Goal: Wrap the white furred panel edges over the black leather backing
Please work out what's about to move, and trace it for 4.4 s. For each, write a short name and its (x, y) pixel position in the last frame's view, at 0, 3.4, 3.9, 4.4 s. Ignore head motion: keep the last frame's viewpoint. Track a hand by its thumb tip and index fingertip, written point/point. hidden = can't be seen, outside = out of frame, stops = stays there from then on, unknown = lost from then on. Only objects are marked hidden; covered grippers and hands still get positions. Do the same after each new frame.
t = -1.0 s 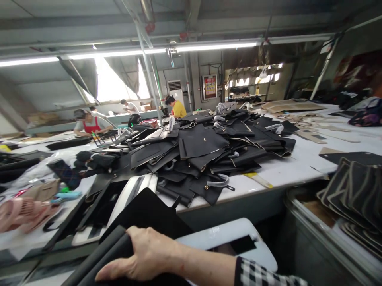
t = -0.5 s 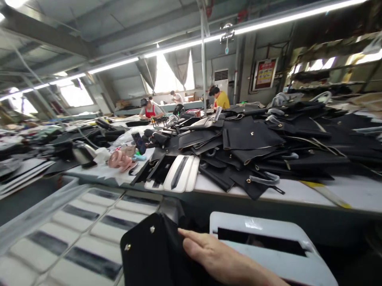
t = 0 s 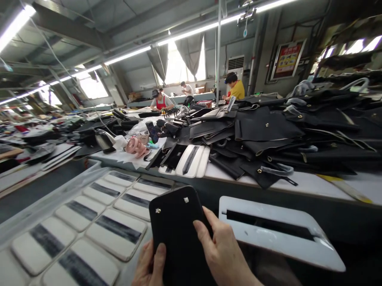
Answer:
stack of black studded leather panels: (178, 242) (168, 237) (166, 245) (180, 249)
right hand: (195, 221)/(191, 208) (182, 231)/(193, 230) (186, 238)/(200, 251) (193, 218)/(202, 226)

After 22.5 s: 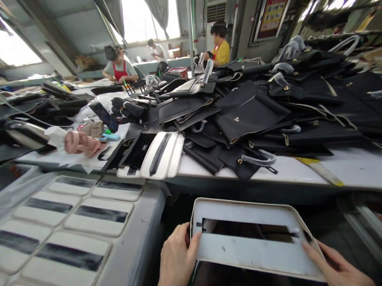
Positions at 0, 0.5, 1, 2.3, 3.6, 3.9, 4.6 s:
black leather bag body with pale edge: (248, 270) (217, 202) hidden hidden (245, 265) (247, 267) (246, 272)
white panel with black stripe: (159, 154) (159, 154) (164, 155) (165, 191) (283, 208) (292, 204) (254, 221)

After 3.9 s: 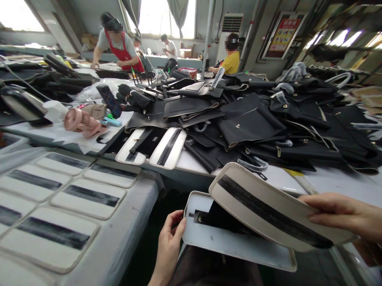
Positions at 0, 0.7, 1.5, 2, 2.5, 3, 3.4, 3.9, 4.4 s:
black leather bag body with pale edge: (224, 269) (223, 272) (220, 268) (207, 264) (204, 274) (194, 270) (192, 281) (195, 284) (213, 284)
white panel with black stripe: (275, 210) (241, 219) (233, 228) (237, 226) (237, 227) (239, 229) (239, 228) stops
left hand: (184, 218)/(184, 213) (181, 221)/(179, 217) (192, 224)/(181, 212) (190, 226)/(180, 214) (190, 228)/(181, 214) (177, 211)/(188, 211) (179, 225)/(181, 227) (186, 224)/(186, 237) (195, 223)/(198, 237)
right hand: (306, 218)/(289, 207) (267, 218)/(249, 214) (251, 220)/(230, 206) (209, 241)/(198, 220) (201, 236)/(191, 215) (199, 236)/(186, 219) (199, 243)/(187, 224) (206, 245)/(192, 225) (220, 246)/(205, 227)

